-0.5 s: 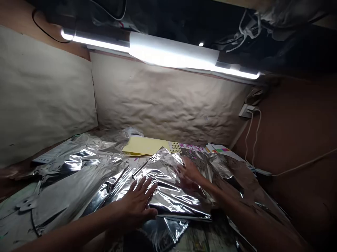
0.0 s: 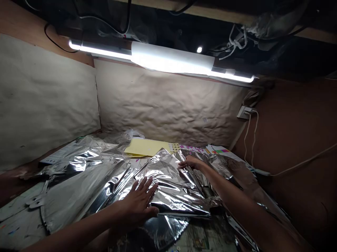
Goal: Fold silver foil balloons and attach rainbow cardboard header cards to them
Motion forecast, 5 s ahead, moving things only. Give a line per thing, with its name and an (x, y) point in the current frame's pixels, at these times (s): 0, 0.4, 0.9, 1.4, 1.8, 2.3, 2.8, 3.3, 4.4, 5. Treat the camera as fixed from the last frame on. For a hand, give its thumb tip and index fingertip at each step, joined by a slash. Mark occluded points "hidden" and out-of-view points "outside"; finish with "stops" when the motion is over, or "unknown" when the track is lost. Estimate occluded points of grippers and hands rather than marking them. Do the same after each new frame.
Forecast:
silver foil balloon: (170, 188) (174, 152) (160, 208) (161, 194) (159, 198) (165, 211) (168, 233) (166, 208) (169, 203) (171, 216)
left hand: (158, 211)/(158, 186) (154, 146)/(129, 114) (141, 225)/(148, 226) (147, 191)/(144, 193) (141, 202)/(152, 181) (153, 241)/(160, 207) outside/(165, 228) (147, 196)/(147, 197) (167, 211)/(164, 188) (158, 214)/(165, 195)
right hand: (177, 164)/(184, 164) (184, 144)/(189, 144) (183, 212)/(177, 212) (181, 199)/(179, 187) (182, 204)/(177, 186) (191, 226)/(187, 206) outside (186, 204)/(194, 213) (175, 216)/(174, 194) (195, 243)/(185, 214)

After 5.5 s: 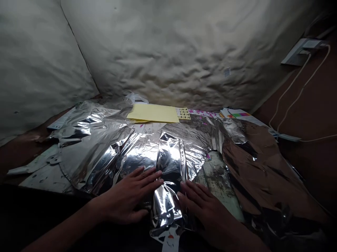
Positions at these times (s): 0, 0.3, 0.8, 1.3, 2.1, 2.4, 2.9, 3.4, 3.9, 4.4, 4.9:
silver foil balloon: (170, 185) (168, 185) (170, 161) (177, 174) (180, 172) (177, 169) (182, 169) (172, 167) (175, 164) stops
left hand: (145, 211)/(166, 182) (154, 205)/(165, 198) (160, 168)/(153, 148) (168, 197)/(174, 172) (162, 172)/(167, 162) (163, 172)/(160, 152) (180, 180)/(178, 157) (164, 172)/(167, 151) (168, 184)/(167, 150) (146, 152)/(154, 136) (152, 155)/(159, 144)
right hand: (192, 219)/(177, 196) (185, 206)/(172, 194) (179, 170)/(187, 153) (185, 189)/(192, 164) (192, 173)/(188, 177) (186, 167)/(187, 178) (193, 165)/(195, 157) (177, 175)/(180, 157) (188, 174)/(195, 154) (226, 172)/(232, 152) (228, 125)/(231, 115)

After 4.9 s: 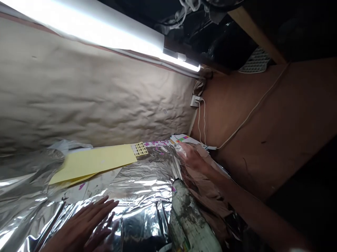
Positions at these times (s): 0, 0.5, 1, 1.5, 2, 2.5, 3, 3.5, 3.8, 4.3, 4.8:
silver foil balloon: (145, 228) (145, 228) (145, 228) (145, 228) (145, 228) (145, 228) (145, 228) (145, 228) (141, 235) (173, 222) (145, 192)
white cardboard sleeve with rainbow header: (184, 140) (175, 132) (166, 123) (115, 175) (63, 175) (71, 179) (82, 196) (82, 209) (84, 199) (113, 207) (107, 219)
left hand: (103, 235)/(114, 208) (102, 230)/(112, 206) (101, 228)/(107, 204) (62, 188)/(84, 180) (67, 191)/(64, 188) (80, 193)/(80, 191) (91, 218)/(84, 178) (94, 216)/(91, 182) (95, 216)/(81, 178) (108, 247)/(108, 187) outside/(111, 190)

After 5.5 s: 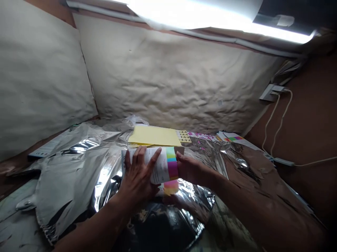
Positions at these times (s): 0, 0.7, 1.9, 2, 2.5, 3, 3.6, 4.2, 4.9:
white cardboard sleeve with rainbow header: (153, 165) (155, 164) (158, 205) (159, 217) (164, 221) (165, 217) (160, 224) (158, 225) (149, 202)
left hand: (164, 183)/(160, 149) (170, 189)/(161, 151) (151, 167)/(152, 166) (152, 173)/(155, 171) (157, 183)/(160, 182) (158, 181)/(162, 180) (157, 181)/(162, 182) (152, 181)/(158, 184) (157, 167)/(158, 158)
right hand: (175, 155)/(159, 160) (175, 163)/(174, 154) (166, 167)/(158, 166) (169, 173)/(162, 172) (167, 178)/(163, 178) (167, 188)/(167, 185) (167, 183)/(167, 185) (164, 183)/(166, 186) (165, 171)/(162, 171)

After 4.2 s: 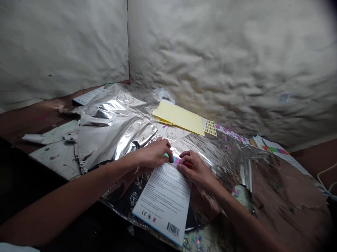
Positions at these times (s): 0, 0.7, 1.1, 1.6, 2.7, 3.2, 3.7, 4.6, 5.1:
white cardboard sleeve with rainbow header: (165, 197) (162, 176) (160, 182) (156, 181) (181, 129) (73, 71) (56, 72) (93, 84) (91, 83)
silver foil balloon: (113, 122) (113, 122) (113, 122) (113, 122) (113, 122) (113, 122) (117, 128) (93, 114) (121, 123)
left hand: (168, 158)/(172, 163) (179, 148)/(180, 139) (180, 151)/(177, 152) (176, 153)/(174, 148) (165, 121)/(165, 111) (71, 73)/(80, 73) (74, 85)/(73, 71) (78, 81)/(76, 75) (93, 88)/(98, 95)
right hand: (179, 165)/(180, 169) (186, 154)/(181, 154) (185, 152)/(184, 163) (180, 151)/(175, 148) (215, 136)/(210, 129) (183, 139)/(178, 138) (110, 89)/(108, 84) (160, 77)/(158, 82) (114, 72)/(113, 56)

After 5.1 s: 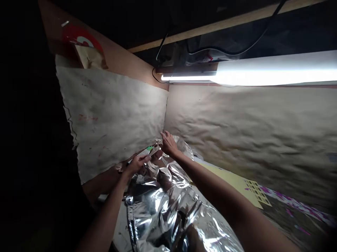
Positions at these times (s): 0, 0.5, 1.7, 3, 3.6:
silver foil balloon: (163, 185) (159, 195) (169, 204) outside outside
left hand: (149, 156)/(149, 159) (145, 159)/(146, 161) (156, 161)/(163, 155) (200, 189)/(198, 179) (249, 202)/(248, 193)
right hand: (161, 143)/(160, 134) (157, 152)/(160, 153) (189, 151)/(191, 145) outside outside

